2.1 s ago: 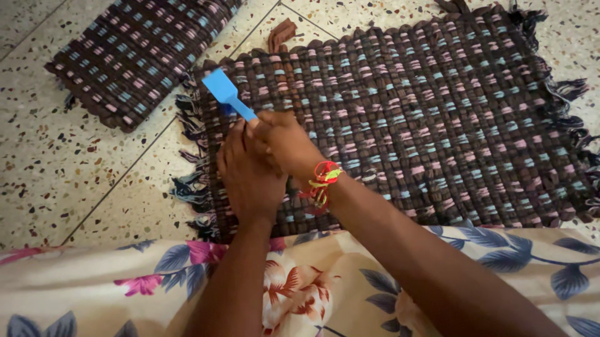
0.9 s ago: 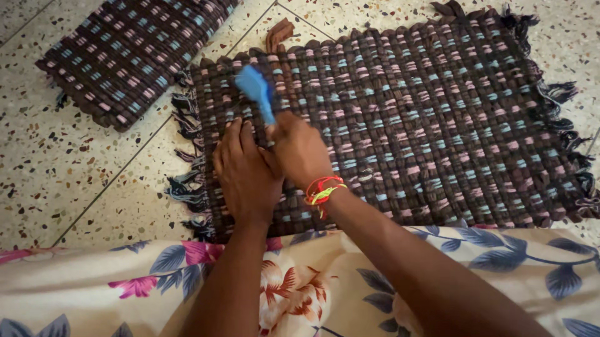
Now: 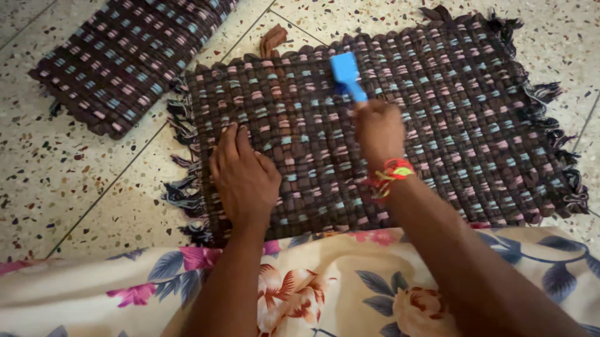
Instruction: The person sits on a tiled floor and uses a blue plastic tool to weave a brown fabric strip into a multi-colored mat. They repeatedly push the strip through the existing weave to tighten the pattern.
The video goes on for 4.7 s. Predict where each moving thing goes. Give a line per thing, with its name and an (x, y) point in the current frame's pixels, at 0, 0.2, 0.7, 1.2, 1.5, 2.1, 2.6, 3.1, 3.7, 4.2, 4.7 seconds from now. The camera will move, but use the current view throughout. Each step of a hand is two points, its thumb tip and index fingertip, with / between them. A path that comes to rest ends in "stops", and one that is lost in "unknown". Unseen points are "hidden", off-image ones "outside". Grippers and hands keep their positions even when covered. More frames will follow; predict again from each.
blue plastic brush: (348, 76) (332, 82) (308, 91) (281, 96) (344, 85) (264, 97) (287, 93) (343, 83) (239, 107) (228, 114) (219, 114)
left hand: (257, 153)/(241, 127) (260, 153)/(243, 127) (260, 152)/(244, 125) (259, 150)/(244, 124) (260, 149)/(243, 123) (261, 150)/(244, 124) (260, 150)/(244, 125) (259, 151)/(243, 124) (262, 145)/(245, 123) (262, 143)/(244, 127) (237, 153)/(207, 138)
right hand: (359, 104)/(352, 119) (346, 115)/(343, 124) (335, 118)/(333, 132) (302, 125)/(303, 139) (353, 117)/(347, 128) (279, 131)/(278, 141) (302, 124)/(294, 135) (337, 115)/(328, 128) (260, 141)/(264, 151) (259, 141)/(265, 152) (255, 142)/(262, 152)

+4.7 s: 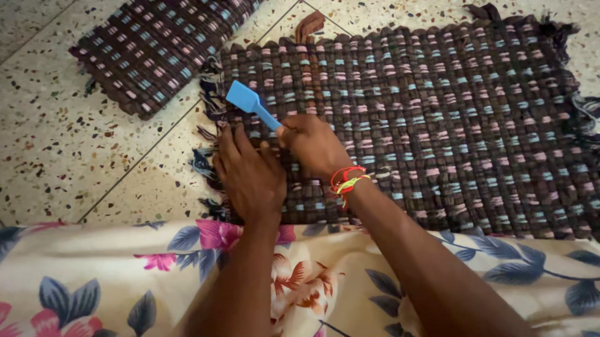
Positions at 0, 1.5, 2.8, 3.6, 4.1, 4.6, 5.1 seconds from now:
blue plastic brush: (250, 102) (289, 80) (321, 66) (279, 107) (286, 89) (311, 74) (301, 78)
left hand: (264, 142)/(237, 125) (262, 142)/(239, 123) (262, 142)/(242, 124) (265, 146)/(254, 120) stops
right hand: (282, 132)/(288, 143) (316, 107)/(317, 119) (340, 95)/(342, 105) (302, 138)/(312, 129) (309, 117)/(318, 110) (330, 102)/(337, 102) (322, 106)/(333, 112)

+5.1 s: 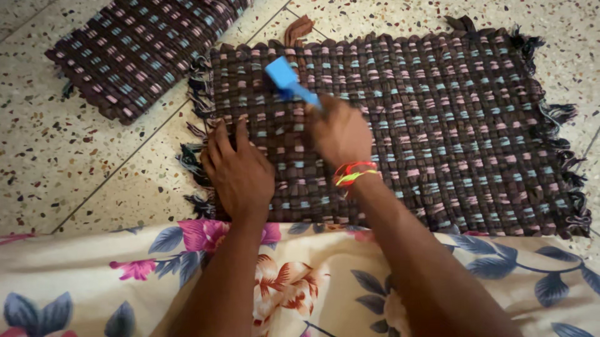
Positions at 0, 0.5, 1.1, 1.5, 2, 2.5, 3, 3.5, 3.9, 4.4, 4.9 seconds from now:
blue plastic brush: (288, 80) (295, 75) (303, 72) (278, 82) (260, 93) (269, 83) (262, 90) (302, 74) (316, 89) (336, 120) (275, 136)
right hand: (308, 108)/(319, 114) (315, 100)/(324, 94) (324, 95)/(333, 96) (305, 111)/(313, 108) (285, 123)/(296, 117) (292, 117)/(299, 109) (278, 126)/(289, 125) (314, 108)/(319, 109) (346, 117)/(348, 118) (370, 139)/(387, 149) (304, 168)/(315, 154)

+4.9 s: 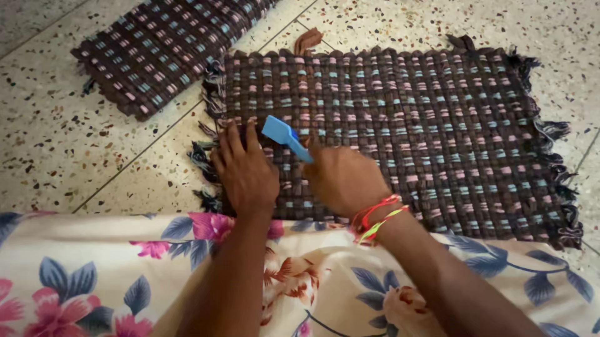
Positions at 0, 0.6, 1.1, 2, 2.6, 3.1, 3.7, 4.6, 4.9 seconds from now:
blue plastic brush: (283, 137) (275, 135) (273, 130) (354, 78) (306, 105) (273, 131) (272, 135) (318, 104) (296, 114)
right hand: (309, 168)/(320, 155) (302, 160)/(312, 154) (298, 165)/(307, 156) (369, 107)/(380, 110) (335, 122)/(349, 131) (293, 171)/(304, 165) (296, 169)/(309, 167) (346, 119)/(360, 125) (312, 155)/(326, 152)

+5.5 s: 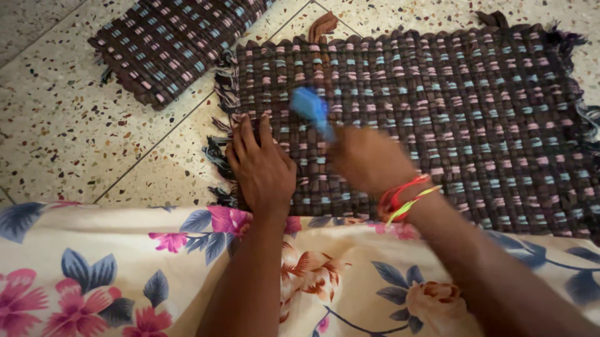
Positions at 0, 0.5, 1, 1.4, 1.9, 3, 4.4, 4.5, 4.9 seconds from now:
blue plastic brush: (312, 110) (352, 89) (351, 87) (293, 123) (288, 126) (301, 120) (326, 115) (349, 104) (310, 131)
right hand: (334, 151)/(344, 147) (379, 113)/(388, 122) (378, 109)/(386, 117) (323, 157)/(332, 153) (316, 167)/(323, 164) (331, 158)/(338, 154) (364, 134)/(369, 141) (380, 117)/(391, 125) (346, 152)/(355, 151)

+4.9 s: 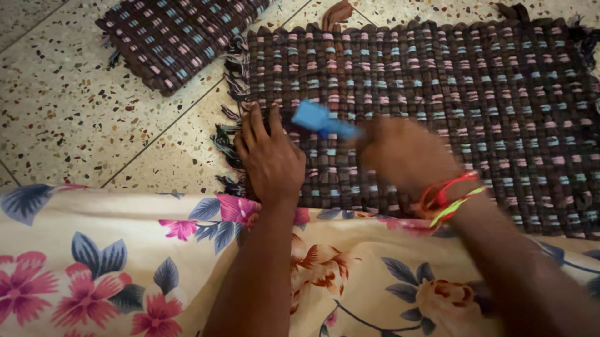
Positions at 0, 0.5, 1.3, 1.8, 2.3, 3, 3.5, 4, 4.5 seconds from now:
blue plastic brush: (322, 122) (306, 135) (341, 107) (354, 99) (341, 103) (367, 89) (317, 117) (298, 110) (346, 85)
left hand: (287, 138)/(271, 105) (289, 140)/(271, 105) (286, 133)/(270, 104) (286, 134)/(272, 104) (286, 135)/(271, 104) (288, 138)/(274, 105) (286, 135)/(275, 101) (289, 145)/(289, 121) (258, 144)/(265, 100)
right hand: (358, 144)/(366, 143) (339, 173)/(346, 170) (374, 126)/(386, 133) (387, 114)/(399, 123) (377, 132)/(384, 133) (403, 103)/(414, 115) (348, 141)/(359, 141) (330, 145)/(332, 137) (371, 113)/(377, 112)

